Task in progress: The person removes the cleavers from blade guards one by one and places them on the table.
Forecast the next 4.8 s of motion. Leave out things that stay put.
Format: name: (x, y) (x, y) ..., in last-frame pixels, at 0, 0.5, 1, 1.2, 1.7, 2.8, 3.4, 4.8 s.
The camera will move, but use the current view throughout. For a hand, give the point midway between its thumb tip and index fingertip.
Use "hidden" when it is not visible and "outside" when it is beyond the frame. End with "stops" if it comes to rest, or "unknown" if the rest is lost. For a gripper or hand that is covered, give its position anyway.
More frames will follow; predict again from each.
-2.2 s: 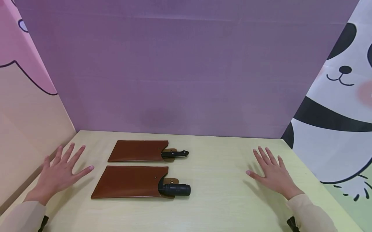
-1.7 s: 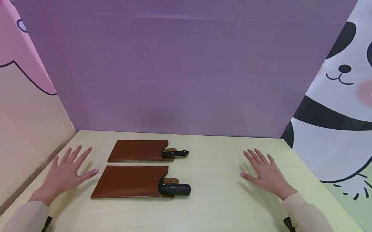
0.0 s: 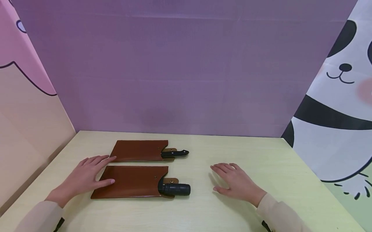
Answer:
left hand: (126, 167) (134, 171) (141, 176) (143, 178) (145, 181) stops
right hand: (218, 175) (208, 179) (196, 183) (191, 184) (182, 186) stops

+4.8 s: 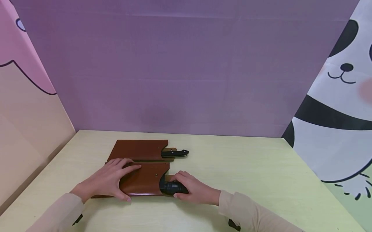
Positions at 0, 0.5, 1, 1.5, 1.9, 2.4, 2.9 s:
right hand: (180, 186) (181, 186) (182, 185) (184, 185) (186, 186) (189, 186) (193, 186)

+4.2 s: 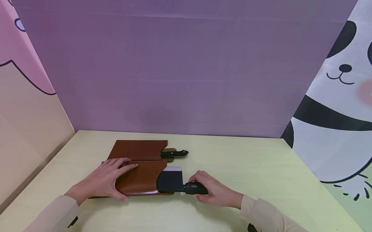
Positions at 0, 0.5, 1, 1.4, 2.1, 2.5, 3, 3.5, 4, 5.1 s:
large black cleaver with thick handle: (173, 182) (175, 182) (177, 182) (179, 183) (183, 183) (184, 183) (187, 183) (189, 183) (191, 183) (197, 180)
brown leather blade guard: (131, 179) (130, 178) (128, 178) (127, 179) (125, 179) (124, 179) (121, 180) (119, 180) (118, 180) (115, 179)
right hand: (198, 186) (200, 186) (203, 186) (204, 187) (209, 187) (210, 187) (213, 188) (216, 189) (216, 188) (223, 186)

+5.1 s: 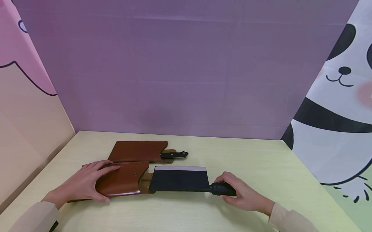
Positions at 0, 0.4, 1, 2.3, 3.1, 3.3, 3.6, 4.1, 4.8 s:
large black cleaver with thick handle: (198, 182) (202, 181) (210, 182) (228, 184) stops
brown leather blade guard: (114, 180) (115, 180) (119, 182) (130, 182) stops
left hand: (125, 180) (126, 181) (130, 182) (141, 182) stops
right hand: (224, 187) (228, 187) (236, 189) (254, 191) (258, 193) (258, 193) (258, 193) (257, 192) (257, 190)

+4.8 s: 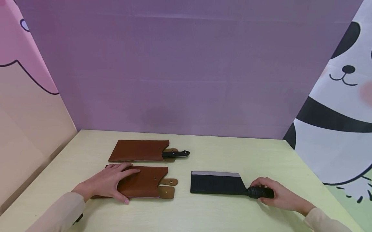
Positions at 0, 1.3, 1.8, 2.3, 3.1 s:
right hand: (259, 190) (246, 177) (229, 171) (215, 165) (201, 155)

